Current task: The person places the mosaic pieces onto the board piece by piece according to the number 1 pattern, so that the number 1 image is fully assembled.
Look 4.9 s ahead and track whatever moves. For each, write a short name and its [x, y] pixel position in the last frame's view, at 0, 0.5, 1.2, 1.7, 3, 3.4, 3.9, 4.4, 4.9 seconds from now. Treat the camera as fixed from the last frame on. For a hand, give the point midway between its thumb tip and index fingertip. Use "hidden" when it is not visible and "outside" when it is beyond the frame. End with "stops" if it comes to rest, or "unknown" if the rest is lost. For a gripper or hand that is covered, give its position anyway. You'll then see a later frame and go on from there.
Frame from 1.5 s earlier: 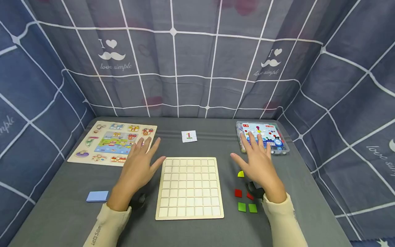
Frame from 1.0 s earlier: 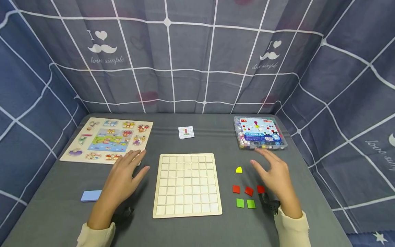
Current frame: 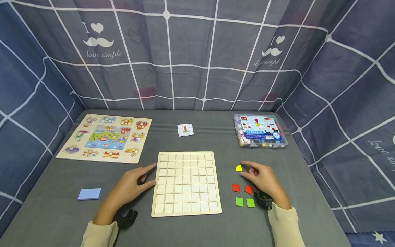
yellow quarter-circle mosaic piece: [239, 168] [239, 169] [239, 169] [239, 169] [222, 165] [207, 165] [191, 169] [182, 167] [178, 164]
right hand: [240, 170] [239, 170] [239, 170] [239, 171] [222, 167] [206, 166] [190, 170] [181, 167] [177, 165]

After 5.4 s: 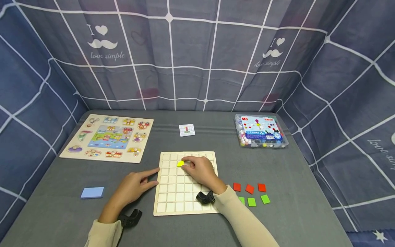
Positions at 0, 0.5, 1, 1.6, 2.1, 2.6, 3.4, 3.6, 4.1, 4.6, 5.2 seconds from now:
red square mosaic piece: [237, 187] [237, 187] [237, 187] [237, 187] [237, 187] [237, 187] [237, 187] [237, 187] [237, 187] [237, 185] [237, 175]
right hand: [179, 165] [179, 164] [180, 165] [187, 164] [214, 162] [237, 175] [240, 190] [239, 191] [239, 191] [240, 189] [238, 179]

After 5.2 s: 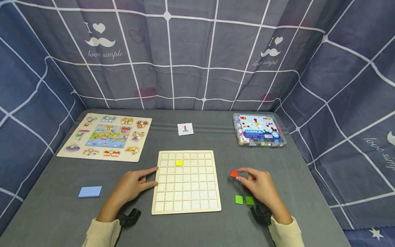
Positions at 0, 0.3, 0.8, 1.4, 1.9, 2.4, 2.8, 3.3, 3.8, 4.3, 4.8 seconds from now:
red square mosaic piece: [235, 174] [229, 169] [218, 163] [204, 162] [197, 161] [190, 161] [188, 162] stops
right hand: [236, 177] [231, 173] [219, 166] [206, 164] [198, 164] [190, 163] [187, 163] [187, 163] [187, 164] [187, 164] [190, 160]

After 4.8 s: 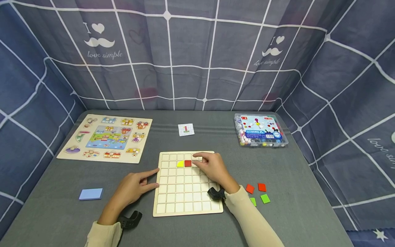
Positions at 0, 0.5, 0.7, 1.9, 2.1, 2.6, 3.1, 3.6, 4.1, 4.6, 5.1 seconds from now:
red square mosaic piece: [250, 189] [250, 189] [250, 189] [250, 189] [250, 189] [249, 188] [250, 188] [250, 187] [249, 184] [242, 174] [224, 168]
right hand: [191, 161] [197, 170] [202, 175] [254, 188] [254, 190] [251, 191] [250, 192] [251, 191] [249, 188] [243, 178] [223, 171]

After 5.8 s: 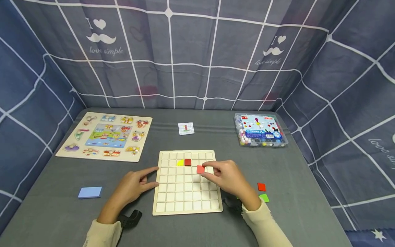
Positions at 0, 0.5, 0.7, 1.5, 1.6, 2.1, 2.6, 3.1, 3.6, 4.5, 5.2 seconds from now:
red square mosaic piece: [201, 169] [190, 169] stops
right hand: [199, 173] [188, 172] [187, 171] [187, 171] [186, 171] [186, 172] [186, 171] [195, 170] [229, 178] [264, 188] [263, 189]

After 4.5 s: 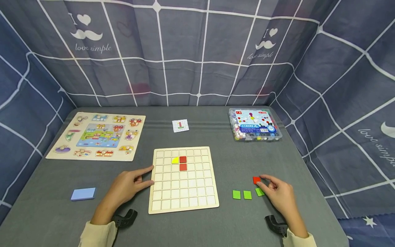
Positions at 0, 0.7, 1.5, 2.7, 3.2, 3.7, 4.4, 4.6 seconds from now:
red square mosaic piece: [257, 180] [257, 180] [256, 179] [248, 168] [229, 163] [207, 160] [188, 173] [187, 174]
right hand: [259, 183] [258, 184] [258, 183] [248, 172] [229, 166] [206, 163] [186, 176] [185, 177]

